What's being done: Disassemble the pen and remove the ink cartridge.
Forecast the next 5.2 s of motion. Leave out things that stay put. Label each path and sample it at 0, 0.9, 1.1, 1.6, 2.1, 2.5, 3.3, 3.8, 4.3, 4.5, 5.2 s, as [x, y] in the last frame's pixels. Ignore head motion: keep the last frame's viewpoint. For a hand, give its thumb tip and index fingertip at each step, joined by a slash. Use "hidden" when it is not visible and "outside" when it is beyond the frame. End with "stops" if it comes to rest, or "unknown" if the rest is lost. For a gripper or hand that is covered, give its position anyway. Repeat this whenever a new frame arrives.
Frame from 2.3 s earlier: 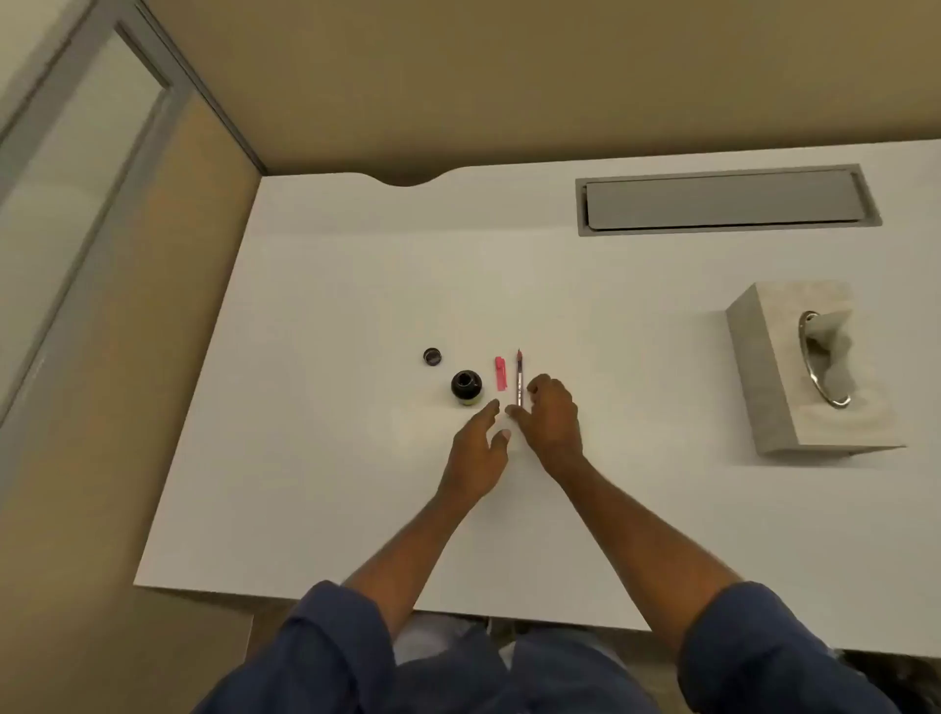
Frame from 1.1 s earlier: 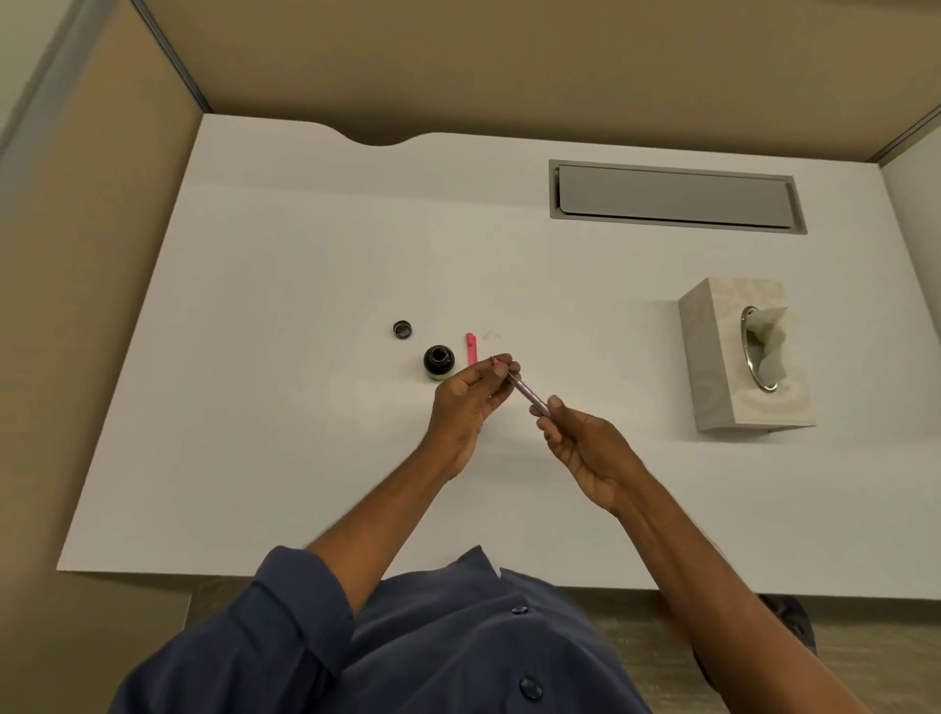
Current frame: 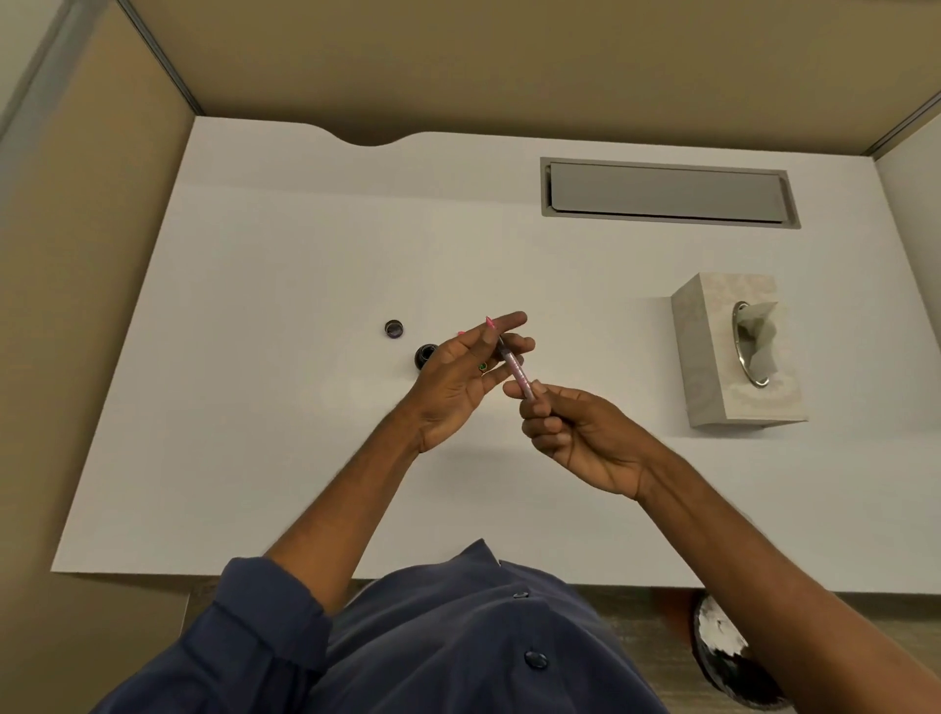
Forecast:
pen nib section with ink cartridge: [501, 346] [497, 331] [493, 337] [495, 338] [487, 341] [486, 352] [486, 355] [481, 361] stops
metallic pink pen barrel: [520, 378] [523, 355] [515, 365] [516, 370] [520, 368] [521, 369] [530, 372] [526, 368] [526, 366] [520, 370] [520, 376]
left hand: [492, 331]/[521, 321] [499, 329]/[516, 324] [493, 333]/[509, 328] [492, 327]/[513, 326] [491, 333]/[504, 326] [487, 345]/[498, 333] [487, 348]/[493, 336] [482, 354]/[482, 343] [486, 358]/[480, 343] [485, 356]/[479, 342] [488, 363]/[482, 349]
right hand: [532, 390]/[499, 394] [544, 363]/[530, 387] [534, 367]/[524, 400] [533, 370]/[522, 394] [541, 368]/[526, 373] [548, 381]/[551, 364] [572, 365]/[555, 371] [561, 379]/[572, 355] [573, 359]/[559, 363] [558, 378]/[558, 364] [553, 386]/[552, 374]

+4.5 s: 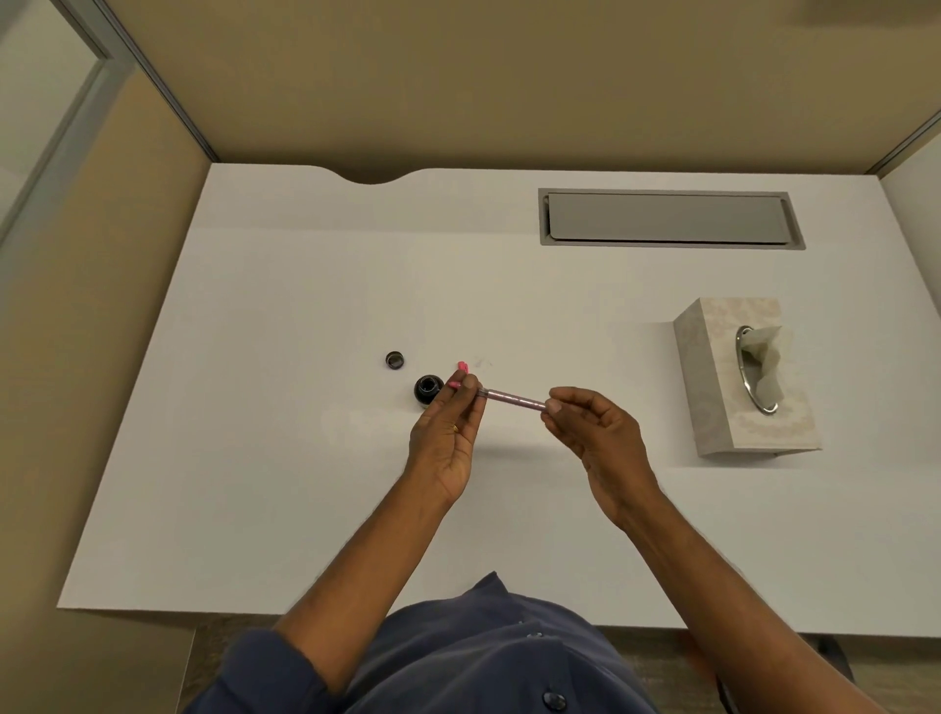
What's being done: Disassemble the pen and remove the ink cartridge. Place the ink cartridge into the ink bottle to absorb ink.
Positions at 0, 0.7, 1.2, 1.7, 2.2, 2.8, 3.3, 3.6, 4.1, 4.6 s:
pen nib section with ink cartridge: [472, 390] [475, 394] [475, 396] [457, 406] [452, 409] [464, 417] [450, 390] [443, 386] [423, 380] [416, 379]
metallic pink pen barrel: [518, 400] [518, 405] [538, 407] [527, 388] [520, 375] [537, 371] stops
left hand: [478, 388]/[473, 374] [482, 395]/[476, 381] [468, 393]/[461, 383] [432, 392]/[434, 385] [428, 394]/[429, 388] [443, 401]/[443, 398] [431, 408]/[412, 389] [446, 399]/[410, 349] [436, 383]/[407, 346] [431, 383]/[401, 350]
right hand: [552, 410]/[552, 395] [548, 418]/[547, 406] [562, 423]/[565, 406] [536, 407]/[544, 404] [516, 392]/[530, 389] [492, 437]/[497, 432] [483, 399]/[488, 400] [470, 389]/[474, 390] [435, 367]/[444, 367] [437, 362]/[436, 363]

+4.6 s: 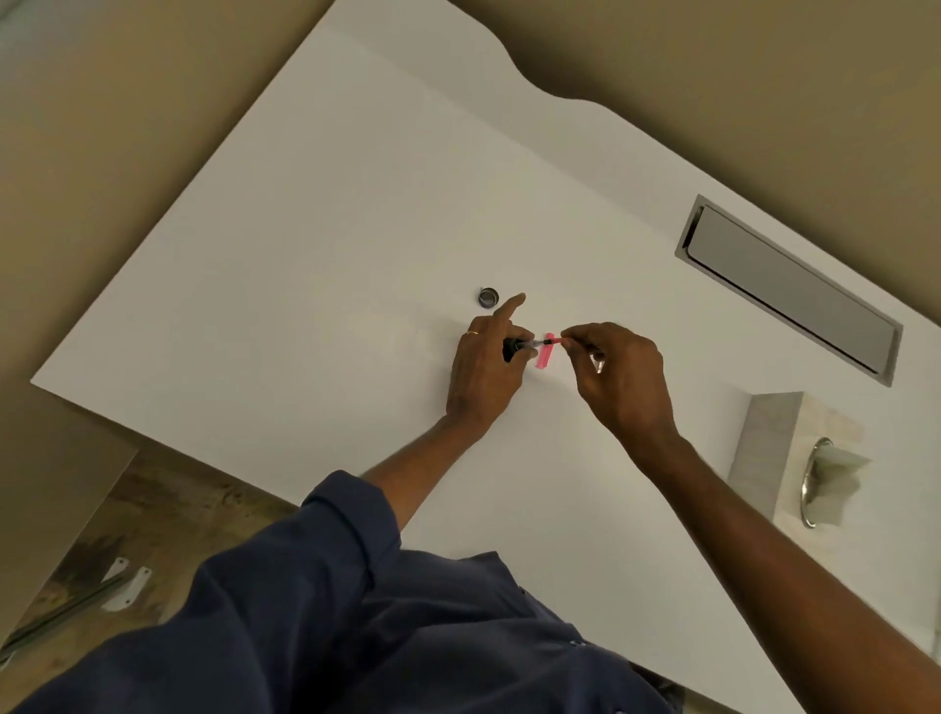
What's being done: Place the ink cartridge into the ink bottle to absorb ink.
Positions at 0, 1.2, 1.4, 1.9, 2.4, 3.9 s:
right hand: [570, 339]/[565, 337] [556, 335]/[563, 335] [563, 326]/[586, 350] stops

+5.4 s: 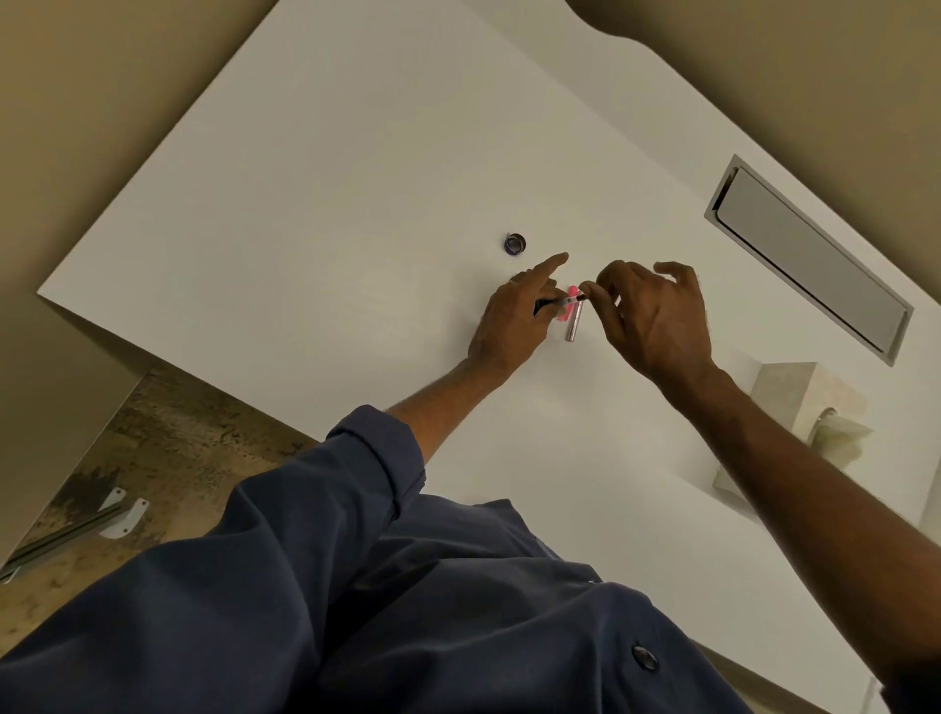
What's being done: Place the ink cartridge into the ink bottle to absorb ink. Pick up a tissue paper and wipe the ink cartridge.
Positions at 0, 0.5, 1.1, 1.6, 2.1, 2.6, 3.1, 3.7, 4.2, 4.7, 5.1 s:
pen nib section with ink cartridge: [563, 300] [573, 305] [593, 315] [604, 347] [623, 379] [671, 429] [687, 444] [678, 436] [670, 429] stops
white tissue sheet: [840, 437] [840, 437] [840, 437] [840, 437] [840, 437] [840, 437] [849, 460] [839, 449] [856, 454] [868, 459] [869, 455]
left hand: [560, 308]/[557, 257] [565, 317]/[556, 246] [538, 335]/[526, 317] [601, 326]/[601, 320] [639, 364]/[645, 367] [690, 416]/[688, 418] [707, 430]/[700, 429] [697, 420]/[690, 419] [689, 415]/[682, 415] stops
right hand: [593, 280]/[612, 292] [596, 297]/[599, 301] [620, 326]/[612, 326] [607, 366]/[599, 361] [675, 436]/[665, 428] [839, 460]/[885, 464] [885, 451]/[873, 456] [866, 464]/[871, 460] [908, 452]/[905, 451] [874, 485]/[893, 465] [893, 475]/[888, 472]

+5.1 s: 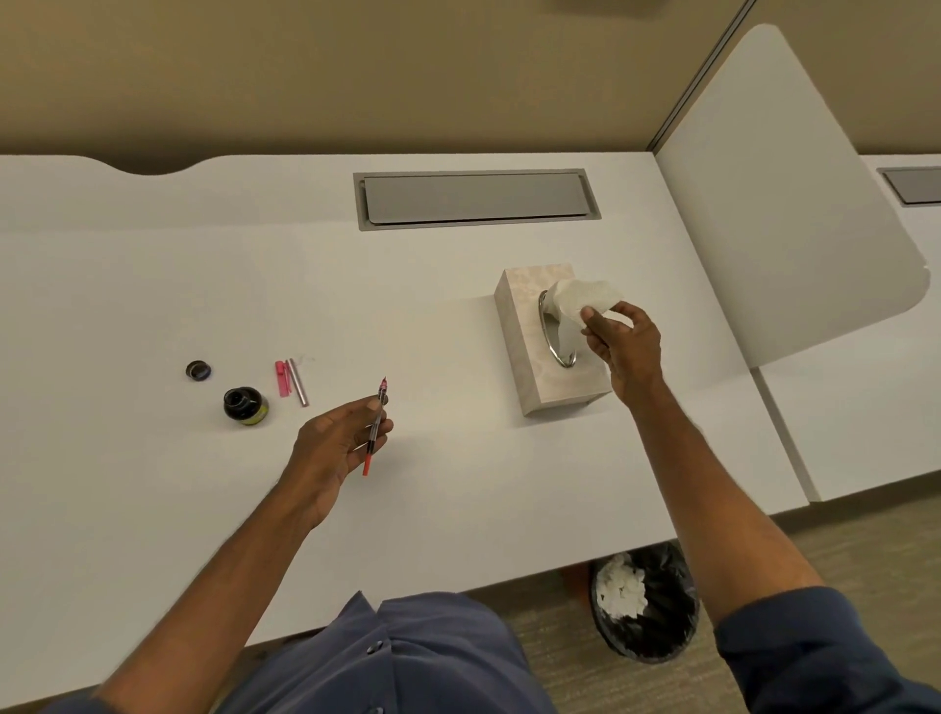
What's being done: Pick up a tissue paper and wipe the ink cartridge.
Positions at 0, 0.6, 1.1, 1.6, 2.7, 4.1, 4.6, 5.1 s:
pen nib section with ink cartridge: [375, 427] [381, 430] [389, 436] [387, 437] [383, 430] [384, 406] [386, 404] [395, 389]
white tissue sheet: [582, 305] [586, 307] [583, 307] [584, 306] [593, 300] [593, 329] [660, 202] [463, 370]
left hand: [375, 406]/[382, 405] [382, 408]/[387, 409] [391, 415]/[397, 414] [389, 416]/[396, 416] [385, 410]/[393, 410] [383, 387]/[391, 388] [387, 385]/[395, 385] [396, 364]/[409, 363]
right hand: [586, 311]/[600, 307] [606, 319]/[599, 311] [606, 321]/[596, 318] [601, 317]/[588, 312] [615, 236]/[621, 244] [596, 294]/[587, 297] [682, 182]/[667, 168] [491, 369]/[473, 346]

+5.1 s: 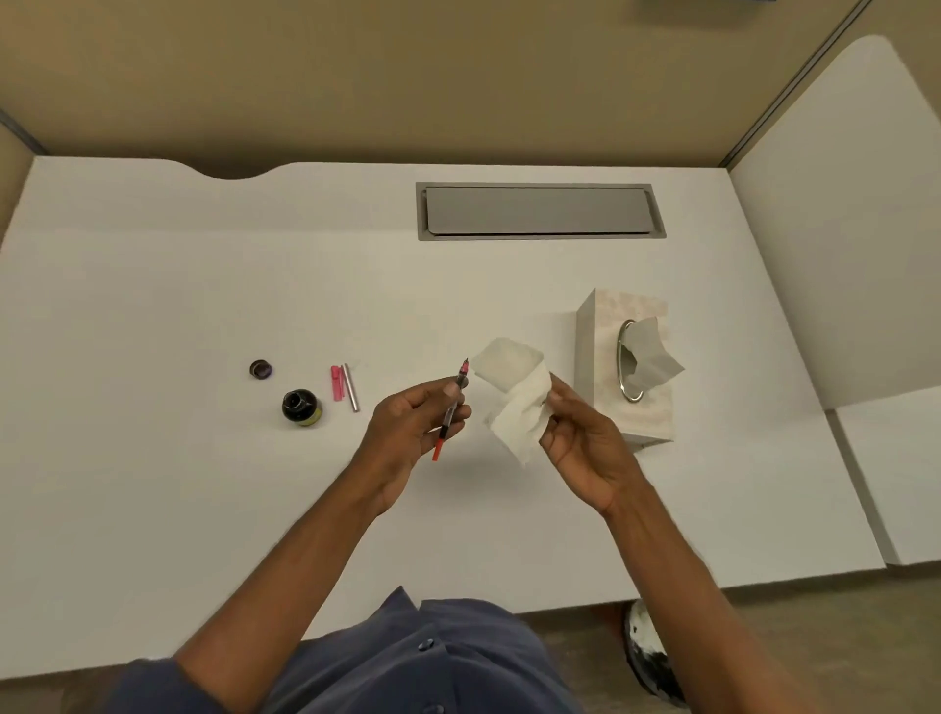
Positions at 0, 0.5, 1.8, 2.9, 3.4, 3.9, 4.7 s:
pen nib section with ink cartridge: [450, 411] [428, 414] [408, 412] [395, 410] [385, 456] [388, 457] [344, 411]
white tissue sheet: [516, 392] [510, 388] [466, 370] [425, 384] [420, 426] [417, 433] [422, 394]
left hand: [454, 386]/[465, 385] [433, 390]/[444, 388] [431, 407]/[437, 400] [403, 408]/[411, 405] [402, 432]/[414, 442] [399, 442]/[412, 445] [336, 378]/[363, 378]
right hand: [547, 397]/[529, 370] [512, 399]/[508, 384] [497, 348]/[453, 372] [458, 367]/[421, 381] [423, 421]/[436, 388] [420, 419]/[442, 397] [442, 385]/[452, 367]

